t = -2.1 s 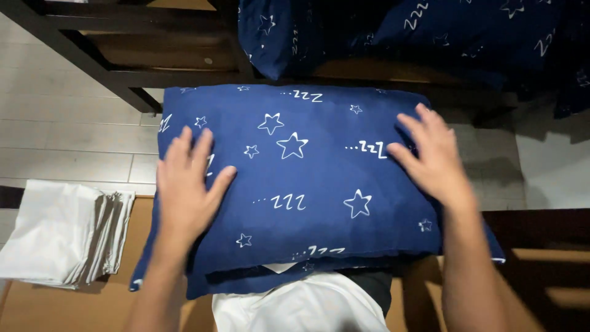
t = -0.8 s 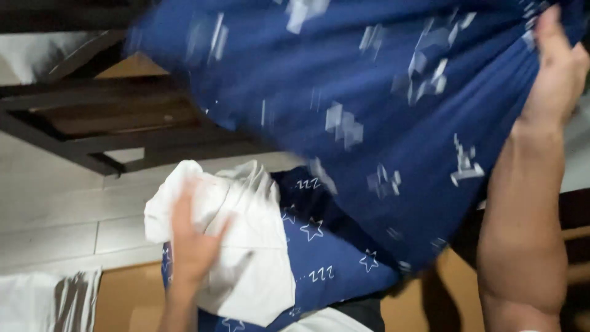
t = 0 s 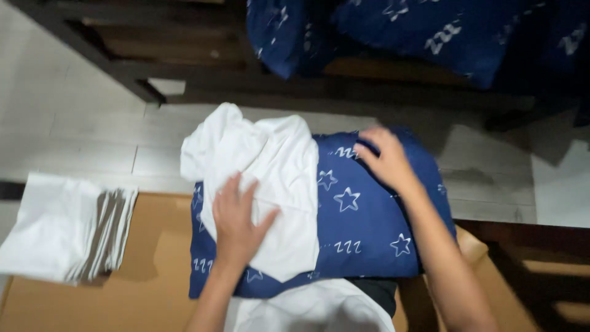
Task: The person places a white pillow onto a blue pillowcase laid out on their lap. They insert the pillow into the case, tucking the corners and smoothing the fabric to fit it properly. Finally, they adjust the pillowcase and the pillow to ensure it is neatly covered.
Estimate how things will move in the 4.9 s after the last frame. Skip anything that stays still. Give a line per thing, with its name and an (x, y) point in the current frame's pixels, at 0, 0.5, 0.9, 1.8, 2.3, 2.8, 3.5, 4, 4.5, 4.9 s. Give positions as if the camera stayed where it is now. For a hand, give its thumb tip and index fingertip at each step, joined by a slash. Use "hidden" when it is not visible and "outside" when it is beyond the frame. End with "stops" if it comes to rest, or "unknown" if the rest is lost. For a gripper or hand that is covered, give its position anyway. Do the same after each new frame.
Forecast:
crumpled white pillowcase: (258, 189) (235, 218) (278, 225) (284, 252) (288, 269) (300, 276) (305, 277) (279, 274) (267, 275) (291, 287)
left hand: (280, 217)/(258, 185) (228, 198)/(224, 196) (250, 245)/(243, 245) outside (265, 264)/(264, 233) (306, 321)/(300, 273) (255, 250)/(255, 224) (231, 225)/(218, 201) (209, 217)/(195, 201) (223, 226)/(226, 209)
right hand: (357, 149)/(362, 136) (283, 235)/(292, 214) (425, 188)/(427, 181) (305, 291)/(300, 267) outside/(325, 303) (350, 331)/(342, 311) (343, 318)/(346, 276) (349, 298)/(351, 251) (360, 278)/(385, 243) (359, 288)/(367, 256)

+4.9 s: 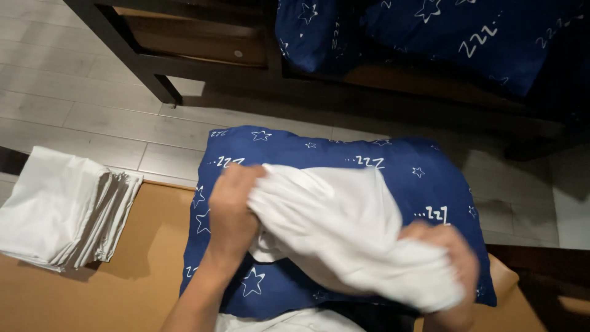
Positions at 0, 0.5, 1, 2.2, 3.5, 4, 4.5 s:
crumpled white pillowcase: (336, 231) (327, 235) (341, 247) (331, 120) (338, 132) (342, 133) (347, 134)
left hand: (257, 189)/(263, 171) (256, 186)/(254, 173) (274, 190)/(279, 165) (329, 116)/(333, 102) (344, 136)/(352, 115) (339, 136)/(348, 122) (337, 126)/(342, 118)
right hand: (386, 266)/(396, 234) (354, 277)/(354, 240) (418, 256)/(403, 226) (341, 153)/(352, 151) (362, 142)/(370, 120) (368, 135)/(370, 131) (401, 127)/(398, 120)

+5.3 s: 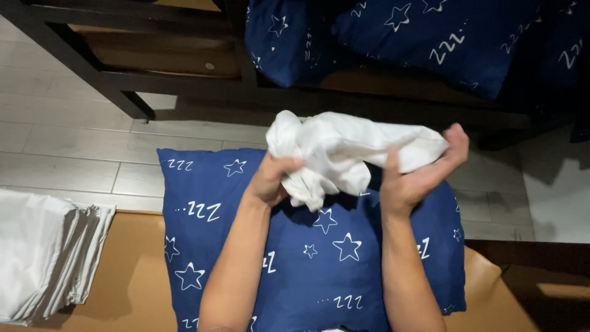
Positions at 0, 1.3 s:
crumpled white pillowcase: (336, 152) (349, 153)
left hand: (298, 162)/(309, 132) (293, 174)/(311, 124)
right hand: (390, 146)/(452, 129) (425, 160)/(447, 144)

